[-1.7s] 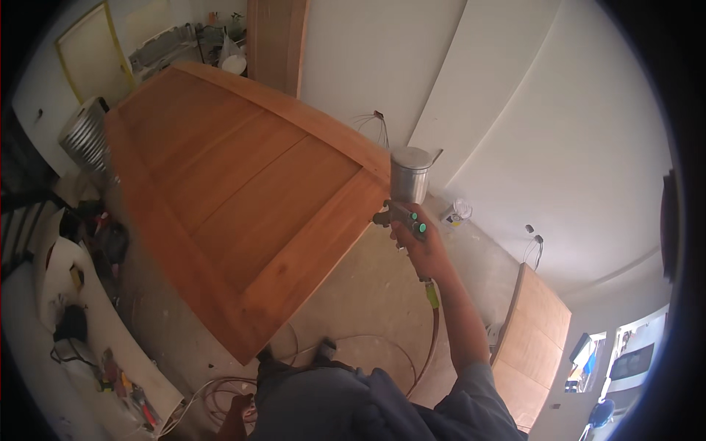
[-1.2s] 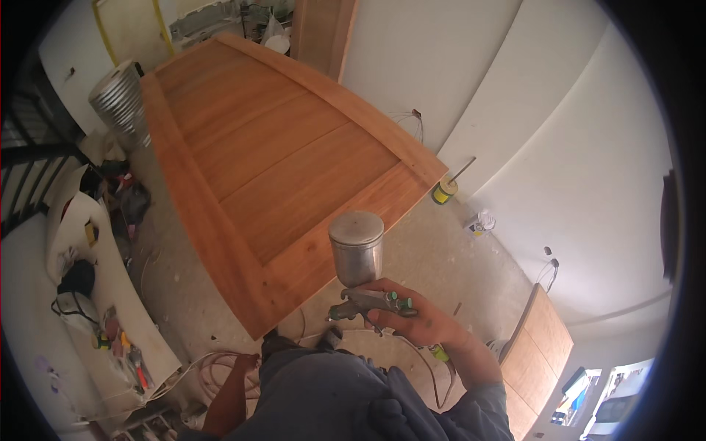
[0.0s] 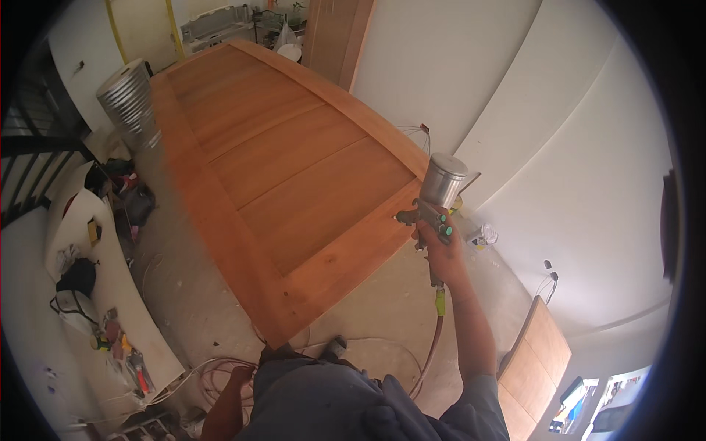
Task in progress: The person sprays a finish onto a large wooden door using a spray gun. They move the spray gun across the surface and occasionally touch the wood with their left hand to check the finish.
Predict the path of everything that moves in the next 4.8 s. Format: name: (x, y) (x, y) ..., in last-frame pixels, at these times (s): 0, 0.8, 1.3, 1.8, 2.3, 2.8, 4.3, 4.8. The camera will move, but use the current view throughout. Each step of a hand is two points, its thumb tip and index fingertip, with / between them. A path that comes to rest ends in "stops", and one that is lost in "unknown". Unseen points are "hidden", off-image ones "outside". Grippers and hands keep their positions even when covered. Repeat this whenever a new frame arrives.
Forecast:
spray gun with metal cup: (436, 206) (188, 386) (173, 424) (224, 327) (304, 261) (412, 171) (186, 166) (171, 174)
red air hose: (431, 353) (261, 400) (245, 361) (213, 333) (232, 332) (271, 295) (198, 300) (191, 312)
left hand: (255, 373)/(255, 369) (229, 405)/(268, 389) (171, 294)/(169, 295) (118, 264)/(118, 265) (140, 291)/(142, 292) (158, 279)/(154, 285) (159, 231)/(161, 232) (166, 223)/(167, 225)
right hand: (422, 221)/(422, 204) (155, 371)/(234, 386) (149, 408)/(212, 404) (201, 317)/(246, 320) (285, 251)/(309, 248) (401, 158)/(415, 161) (177, 166)/(196, 167) (157, 177)/(177, 172)

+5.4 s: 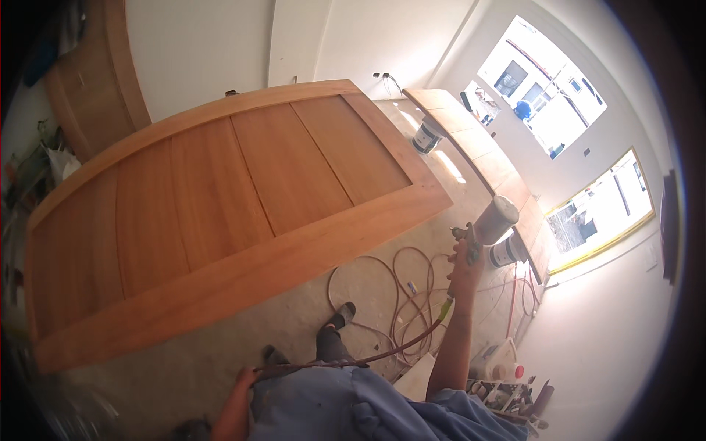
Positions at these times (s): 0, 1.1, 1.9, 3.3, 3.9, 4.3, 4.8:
spray gun with metal cup: (479, 235) (471, 193) (454, 195) (302, 255) (172, 327) (214, 285) (379, 252)
red air hose: (370, 358) (387, 330) (390, 330) (361, 319) (327, 342) (325, 350) (347, 350)
left hand: (264, 372)/(258, 370) (274, 356)/(268, 358) (288, 383)/(287, 383) (287, 402)/(284, 403) (257, 411)/(258, 409) (249, 416)/(250, 412) (247, 404)/(247, 401)
right hand: (461, 242)/(471, 228) (460, 200)/(462, 189) (448, 209)/(446, 195) (309, 284)/(293, 255) (183, 353)/(168, 324) (210, 313)/(210, 278) (359, 269)/(370, 242)

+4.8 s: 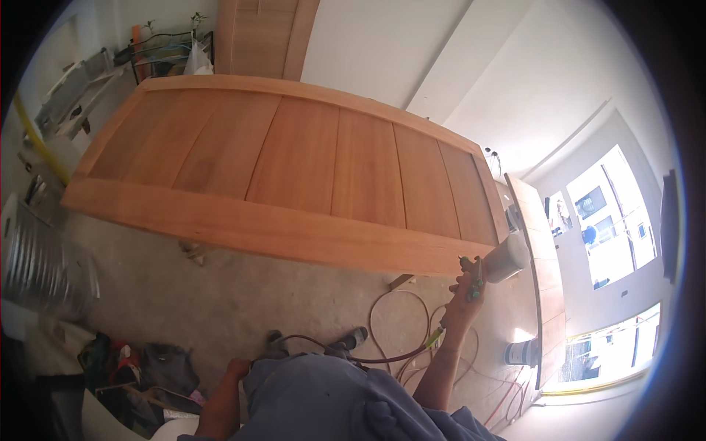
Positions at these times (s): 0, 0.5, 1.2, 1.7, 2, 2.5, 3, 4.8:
spray gun with metal cup: (483, 270) (401, 281) (471, 284) (407, 266) (421, 258) (474, 248) (468, 203) (373, 87)
red air hose: (370, 361) (362, 375) (359, 370) (353, 368) (353, 364) (358, 341) (361, 323) (331, 276)
left hand: (249, 363)/(249, 361) (241, 367)/(243, 364) (239, 371)/(235, 371) (236, 357)/(239, 357) (236, 371)/(236, 370) (236, 378)/(235, 372) (326, 351)/(327, 329) (259, 387)/(257, 389)
right hand: (467, 275)/(478, 262) (387, 303)/(394, 278) (456, 287)/(467, 275) (389, 284)/(396, 259) (405, 270)/(414, 251) (457, 249)/(466, 239) (453, 207)/(445, 204) (363, 89)/(366, 82)

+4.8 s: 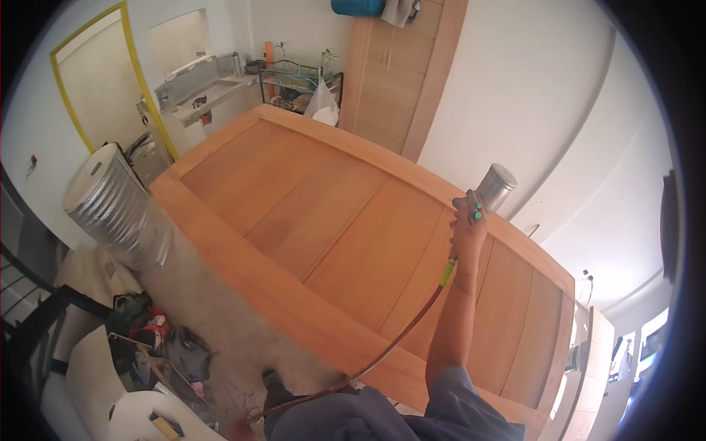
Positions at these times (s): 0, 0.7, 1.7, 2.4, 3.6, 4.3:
spray gun with metal cup: (479, 202) (373, 164) (273, 111) (199, 126) (159, 203) (157, 211)
red air hose: (370, 366) (316, 347) (267, 288) (250, 304) (121, 250) (125, 260)
left hand: (246, 418)/(245, 419) (207, 381)/(212, 390) (187, 333)/(190, 337) (172, 320)/(171, 323) (165, 229)/(167, 212) (188, 229)/(192, 209)
right hand: (466, 202)/(473, 192) (353, 172)/(368, 157) (258, 115)/(272, 107) (190, 133)/(203, 125) (148, 215)/(162, 201) (146, 224)/(158, 211)

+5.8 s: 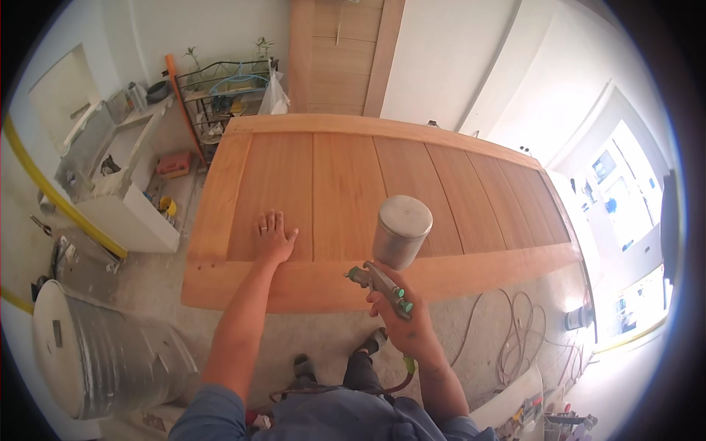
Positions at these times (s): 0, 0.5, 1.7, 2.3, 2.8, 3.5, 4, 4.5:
spray gun with metal cup: (386, 271) (426, 245) (432, 241) (378, 246) (378, 246) (382, 250) (445, 281) (457, 309)
red air hose: (388, 390) (432, 342) (376, 318) (351, 315) (351, 319) (348, 321) (366, 335) (384, 351)
left hand: (294, 230)/(277, 212) (323, 218)/(309, 198) (370, 217)/(365, 195) (304, 179)/(288, 166) (275, 197)/(256, 185) (263, 217)/(248, 200) (344, 240)/(339, 217) (383, 249)/(383, 225)
right hand: (377, 296)/(378, 267) (418, 266)/(416, 243) (414, 258)/(428, 240) (365, 275)/(376, 244) (369, 274)/(377, 246) (371, 279)/(378, 251) (425, 297)/(443, 279) (435, 324)/(450, 314)

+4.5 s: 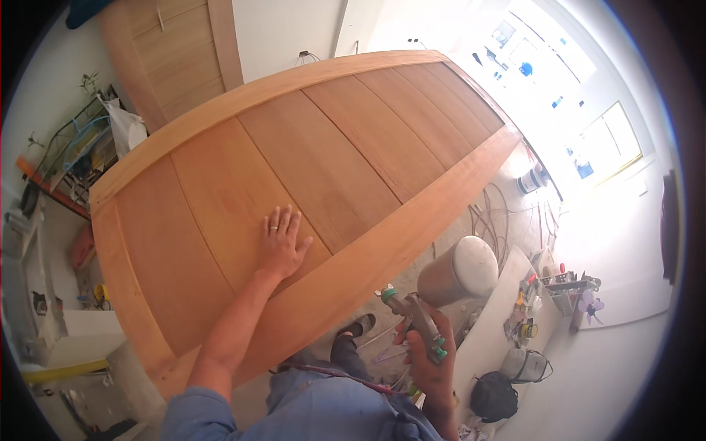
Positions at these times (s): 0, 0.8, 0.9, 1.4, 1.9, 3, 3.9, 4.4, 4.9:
spray gun with metal cup: (425, 302) (455, 290) (463, 285) (491, 258) (487, 211) (511, 187) (533, 192) (543, 201) (540, 205)
red air hose: (370, 385) (428, 353) (439, 349) (470, 320) (489, 265) (511, 229) (522, 220) (528, 217) (528, 219)
left hand: (308, 239)/(294, 212) (333, 241)/(318, 217) (332, 237)/(316, 213) (330, 203)/(310, 183) (324, 160)/(298, 148) unknown
right hand: (408, 334)/(418, 307) (446, 315)/(451, 290) (454, 311)/(458, 287) (485, 285)/(486, 262) (487, 242)/(484, 215) (510, 203)/(506, 188) (534, 209)/(531, 195) (541, 212)/(542, 200) (540, 219)/(538, 205)

